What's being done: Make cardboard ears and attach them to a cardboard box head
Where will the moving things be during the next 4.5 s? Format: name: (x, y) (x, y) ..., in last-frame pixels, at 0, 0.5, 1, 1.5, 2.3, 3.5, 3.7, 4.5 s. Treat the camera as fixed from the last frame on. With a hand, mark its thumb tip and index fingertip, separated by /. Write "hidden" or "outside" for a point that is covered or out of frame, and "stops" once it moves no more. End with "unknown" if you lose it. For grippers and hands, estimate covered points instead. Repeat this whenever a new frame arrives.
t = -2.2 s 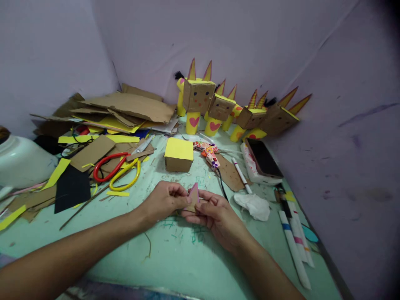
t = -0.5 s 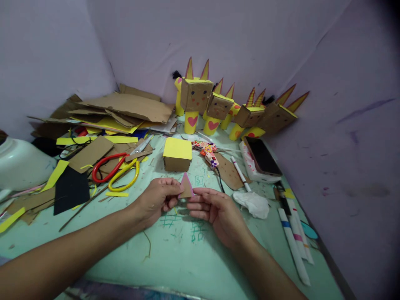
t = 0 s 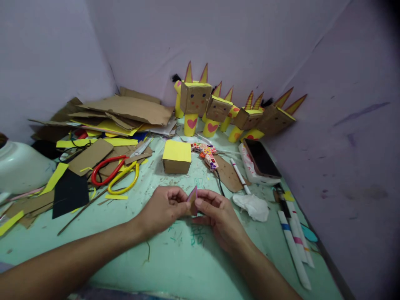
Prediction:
left hand: (194, 205)/(188, 208) (192, 215)/(192, 210) (193, 211)/(191, 213) (182, 213)/(183, 221) (190, 206)/(185, 210) (182, 204)/(176, 209) stops
right hand: (194, 199)/(192, 195) (204, 196)/(205, 198) (198, 202)/(198, 201) (197, 211)/(199, 208) (193, 204)/(191, 192) stops

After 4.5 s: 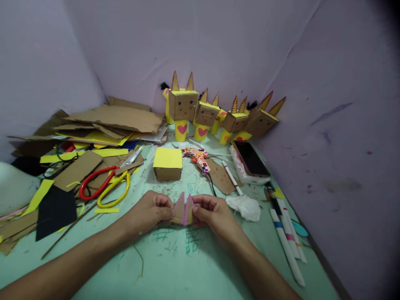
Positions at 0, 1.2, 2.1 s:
left hand: (176, 213)/(172, 217) (172, 221)/(169, 224) (173, 221)/(169, 223)

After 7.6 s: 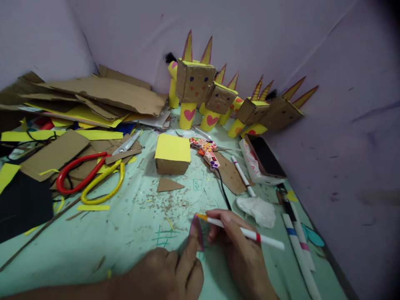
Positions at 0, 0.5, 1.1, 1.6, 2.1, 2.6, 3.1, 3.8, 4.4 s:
white marker with yellow tip and red band: (244, 232) (245, 222) (239, 223) (239, 223) (231, 224) (237, 224) stops
left hand: (183, 270)/(192, 262) (181, 279)/(191, 268) (180, 288)/(188, 274) (178, 293)/(188, 276) (179, 289)/(188, 274) (175, 291)/(183, 281) (171, 293)/(184, 274) (172, 289)/(183, 275) (172, 291)/(182, 279)
right hand: (231, 215)/(210, 217) (218, 218)/(213, 225) (212, 216)/(207, 221) (211, 219)/(207, 225) (211, 219)/(208, 228) (212, 220)/(207, 224) (212, 220)/(207, 224) (212, 223)/(207, 237) (214, 222)/(210, 228)

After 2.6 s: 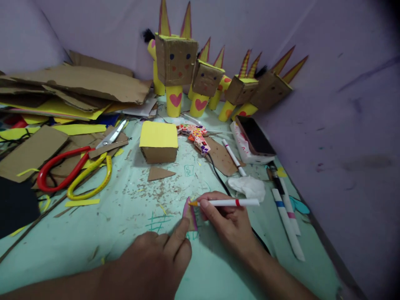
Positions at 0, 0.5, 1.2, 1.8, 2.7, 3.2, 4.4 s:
right hand: (202, 202)/(198, 206) (203, 201)/(198, 206) (201, 204)/(198, 217) (204, 203)/(201, 210) (201, 207)/(197, 217) (199, 207)/(197, 216) (202, 208)/(199, 219)

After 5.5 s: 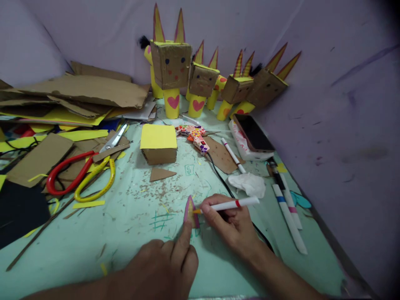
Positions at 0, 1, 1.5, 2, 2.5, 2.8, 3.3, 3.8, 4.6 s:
white marker with yellow tip and red band: (227, 205) (230, 206) (231, 207) (231, 207) (230, 213) (229, 212) (230, 211) stops
right hand: (204, 208)/(203, 220) (206, 205)/(203, 212) (206, 209)/(203, 217) (206, 211)/(205, 220) (204, 216)/(204, 226) (205, 215)/(203, 224) (205, 212)/(201, 217) (202, 211)/(197, 216) (204, 208)/(199, 209)

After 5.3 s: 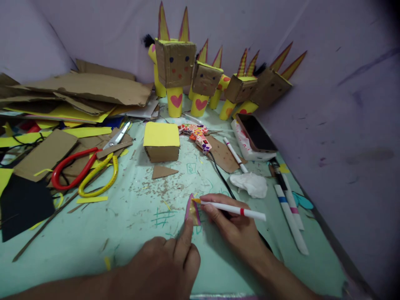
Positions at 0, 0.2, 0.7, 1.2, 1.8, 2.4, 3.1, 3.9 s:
white marker with yellow tip and red band: (231, 209) (231, 208) (229, 209) (233, 209) (232, 207) (232, 211) (232, 211) (233, 222)
left hand: (183, 267)/(186, 256) (182, 270)/(187, 257) (182, 266)/(187, 255) (181, 264)/(185, 254) (182, 265)/(186, 256) (177, 240)/(186, 240) (190, 197)/(186, 192) (189, 199)/(185, 193)
right hand: (205, 205)/(198, 202) (205, 205)/(198, 202) (204, 206)/(197, 201) (208, 207)/(202, 206) (208, 206)/(202, 206) (206, 212)/(202, 216) (206, 213)/(200, 215) (204, 221)/(192, 221)

